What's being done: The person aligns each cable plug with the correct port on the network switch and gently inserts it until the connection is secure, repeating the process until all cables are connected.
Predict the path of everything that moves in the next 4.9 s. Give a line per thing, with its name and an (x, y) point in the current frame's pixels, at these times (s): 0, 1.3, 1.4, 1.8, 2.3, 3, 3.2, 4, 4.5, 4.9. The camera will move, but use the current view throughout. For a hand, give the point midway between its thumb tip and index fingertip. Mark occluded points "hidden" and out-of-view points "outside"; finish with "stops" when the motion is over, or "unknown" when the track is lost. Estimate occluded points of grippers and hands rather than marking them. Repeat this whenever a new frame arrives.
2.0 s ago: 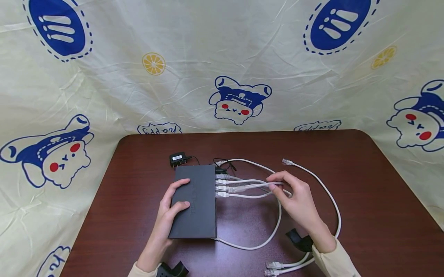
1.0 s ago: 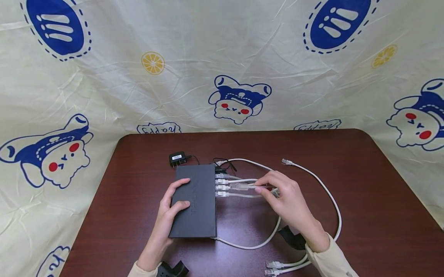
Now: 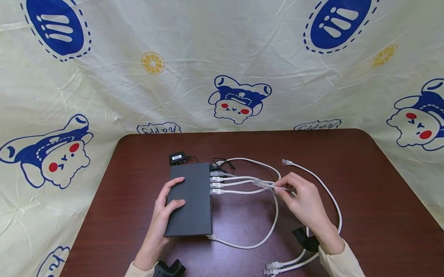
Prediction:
dark gray network switch: (189, 199) (192, 199) (192, 199) (194, 200) (194, 200) (195, 200) (195, 200) (198, 201) stops
short light gray ethernet cable: (283, 189) (298, 192) (301, 189) (279, 192) (290, 206) (289, 205) (289, 207) (280, 201) stops
left hand: (192, 188) (195, 189) (195, 188) (196, 188) (197, 188) (198, 188) (198, 189) (201, 190) stops
right hand: (283, 187) (282, 186) (280, 187) (270, 192) (257, 201) (249, 203) (246, 203) (244, 200) stops

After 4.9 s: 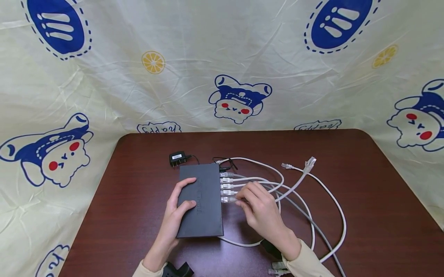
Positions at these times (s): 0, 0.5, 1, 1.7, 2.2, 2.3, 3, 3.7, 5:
short light gray ethernet cable: (278, 199) (277, 200) (277, 198) (269, 198) (266, 199) stops
white ethernet cable: (345, 221) (345, 221) (345, 221) (345, 221) (345, 221) (345, 221) (345, 221) (345, 221) (335, 206)
right hand: (243, 198) (242, 198) (242, 197) (263, 196) (293, 201) (301, 202) (332, 217) (333, 229) (327, 214)

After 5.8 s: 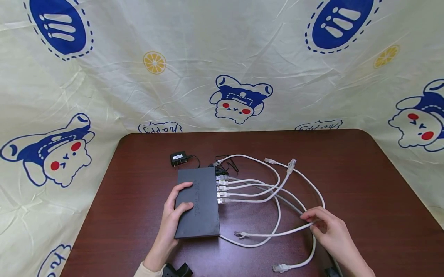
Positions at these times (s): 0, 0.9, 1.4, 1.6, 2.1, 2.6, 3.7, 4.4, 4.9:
white ethernet cable: (323, 206) (319, 211) (319, 211) (319, 211) (319, 211) (325, 208) (317, 209) stops
right hand: (314, 220) (280, 224) (262, 230) (258, 232) (257, 235) (261, 216) (247, 207) (242, 206) (242, 205)

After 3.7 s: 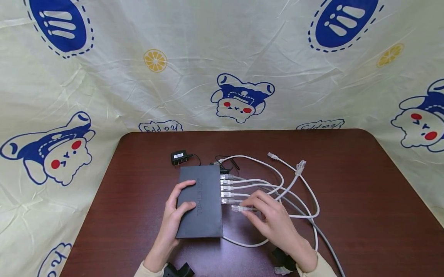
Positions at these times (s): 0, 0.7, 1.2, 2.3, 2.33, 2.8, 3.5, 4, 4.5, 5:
dark gray network switch: (201, 202) (203, 202) (204, 201) (203, 200) (203, 200) (204, 199) (217, 197) (211, 195) stops
left hand: (204, 191) (206, 191) (207, 191) (206, 189) (206, 189) (207, 189) (219, 185) (213, 184) stops

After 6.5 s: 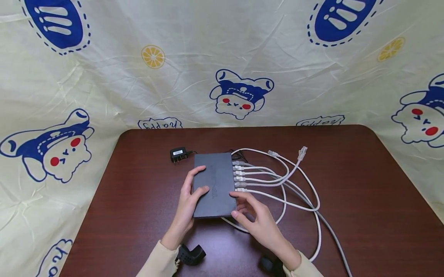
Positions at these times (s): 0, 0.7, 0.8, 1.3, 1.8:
left hand: (215, 176) (217, 180) (217, 180) (215, 183) (215, 187)

